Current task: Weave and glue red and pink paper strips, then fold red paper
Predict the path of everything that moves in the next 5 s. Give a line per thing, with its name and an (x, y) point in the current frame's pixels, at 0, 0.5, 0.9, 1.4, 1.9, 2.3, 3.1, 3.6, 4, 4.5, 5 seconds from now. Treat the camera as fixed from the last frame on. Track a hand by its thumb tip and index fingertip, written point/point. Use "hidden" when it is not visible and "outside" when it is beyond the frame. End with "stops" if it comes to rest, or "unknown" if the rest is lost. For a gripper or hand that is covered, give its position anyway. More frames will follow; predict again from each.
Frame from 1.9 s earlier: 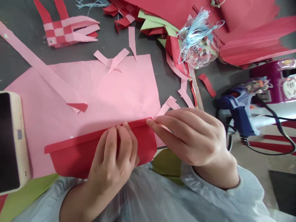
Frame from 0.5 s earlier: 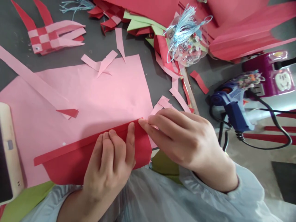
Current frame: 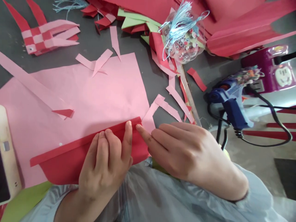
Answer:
red paper sheet with a folded edge: (89, 153) (90, 153) (89, 153) (89, 154) (89, 154) (88, 155) (88, 155) (89, 154) (89, 154) (95, 158) (97, 169)
left hand: (128, 144)/(129, 125) (119, 144)/(127, 126) (119, 145)/(127, 127) (123, 145)/(127, 127) (123, 143)/(127, 126) (128, 145)/(126, 128) (126, 146)/(121, 130) (127, 146)/(122, 128) (125, 146)/(121, 129) (123, 151)/(120, 137) (87, 164)/(78, 146)
right hand: (148, 135)/(152, 142) (154, 126)/(152, 128) (149, 129)/(159, 144) (156, 122)/(155, 127) (152, 120)/(151, 127) (150, 123)/(155, 134) (147, 125)/(155, 139) (157, 125)/(150, 129) (153, 126)/(156, 136) (136, 130)/(133, 128) (125, 136)/(123, 137)

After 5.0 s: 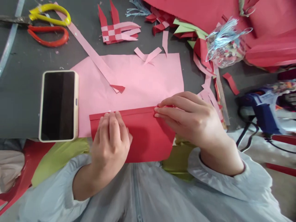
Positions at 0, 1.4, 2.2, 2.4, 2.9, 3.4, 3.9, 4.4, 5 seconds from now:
red paper sheet with a folded edge: (132, 134) (131, 132) (131, 129) (131, 129) (130, 126) (136, 132) (133, 134) (132, 135) (129, 135)
left hand: (122, 131)/(123, 111) (108, 131)/(107, 114) (128, 130)/(133, 112) (140, 126)/(143, 111) (143, 125)/(168, 108) (124, 120)/(129, 110) (98, 118)/(103, 113) (98, 116)/(103, 111) (94, 113)/(95, 111)
right hand: (160, 113)/(158, 114) (165, 110)/(161, 117) (166, 111)/(161, 116) (166, 112)/(158, 115) (195, 101)/(171, 103) (189, 104)/(170, 110) (170, 103)/(170, 107) (158, 107)/(153, 100) (160, 109)/(162, 105)

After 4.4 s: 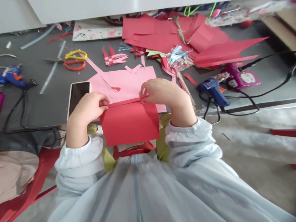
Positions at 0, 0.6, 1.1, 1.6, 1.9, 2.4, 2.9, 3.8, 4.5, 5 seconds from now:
red paper sheet with a folded edge: (129, 121) (126, 118) (125, 113) (127, 116) (126, 113) (128, 91) (135, 48) (132, 86) stops
left hand: (105, 107)/(108, 105) (103, 103)/(103, 104) (97, 104)/(92, 103) (93, 104)/(92, 103) (94, 105)/(92, 104) (88, 78)/(84, 72) (81, 63)/(80, 60) (113, 108)/(114, 109) (125, 109)/(122, 111) (124, 104)/(121, 108)
right hand: (145, 99)/(142, 95) (144, 97)/(146, 96) (144, 96)/(147, 94) (142, 95)/(144, 94) (146, 88)/(154, 91) (166, 56)/(160, 58) (183, 45)/(176, 39) (135, 101)/(135, 102) (131, 105)/(131, 107) (132, 100)/(138, 104)

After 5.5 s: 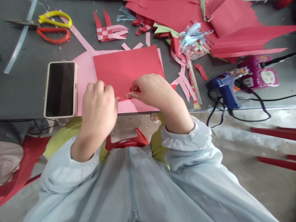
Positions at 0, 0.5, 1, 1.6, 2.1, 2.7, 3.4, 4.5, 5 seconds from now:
left hand: (116, 99)/(114, 100) (132, 120)/(121, 101) (133, 118)/(121, 104) (125, 119)/(120, 102) (125, 119)/(119, 103) (126, 120)/(118, 104) (125, 117)/(115, 104) (97, 112)/(105, 108) (107, 112)/(113, 109)
right hand: (128, 94)/(135, 97) (129, 96)/(138, 99) (125, 99)/(133, 101) (123, 98)/(133, 101) (120, 98)/(127, 103) (118, 97)/(121, 102) (117, 97)/(122, 103) stops

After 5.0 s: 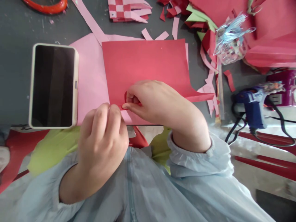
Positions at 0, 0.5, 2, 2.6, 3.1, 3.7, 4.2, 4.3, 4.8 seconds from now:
left hand: (118, 123)/(124, 117) (119, 123)/(125, 114) (132, 123)/(144, 109) (134, 121)/(146, 106) (145, 126)/(152, 104) (155, 125)/(161, 104) (161, 122)/(163, 103) (163, 120)/(163, 103) (170, 120)/(171, 101)
right hand: (126, 103)/(131, 106) (134, 102)/(141, 107) (144, 100)/(150, 103) (166, 96)/(169, 102) (167, 95)/(171, 103) (164, 96)/(166, 98) (174, 95)/(178, 99) stops

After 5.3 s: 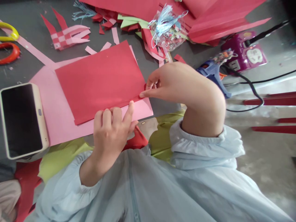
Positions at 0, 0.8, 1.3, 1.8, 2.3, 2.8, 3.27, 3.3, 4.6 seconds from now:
red paper sheet with a folded edge: (100, 83) (99, 82) (99, 82) (99, 82) (99, 82) (101, 83) (100, 83) (100, 83) (96, 87)
left hand: (137, 121)/(132, 103) (139, 118)/(136, 103) (140, 118)/(139, 102) (140, 119)/(139, 102) (141, 119)/(136, 102) (144, 119)/(145, 101) (144, 118)/(148, 99) (144, 118)/(148, 99) (124, 131)/(129, 116)
right hand: (142, 92)/(149, 95) (145, 94)/(151, 97) (144, 96)/(150, 97) (143, 94)/(148, 95) (143, 94)/(145, 95) (151, 86)/(150, 89) (149, 89)/(151, 90) (149, 88)/(151, 90) (98, 104)/(100, 111)

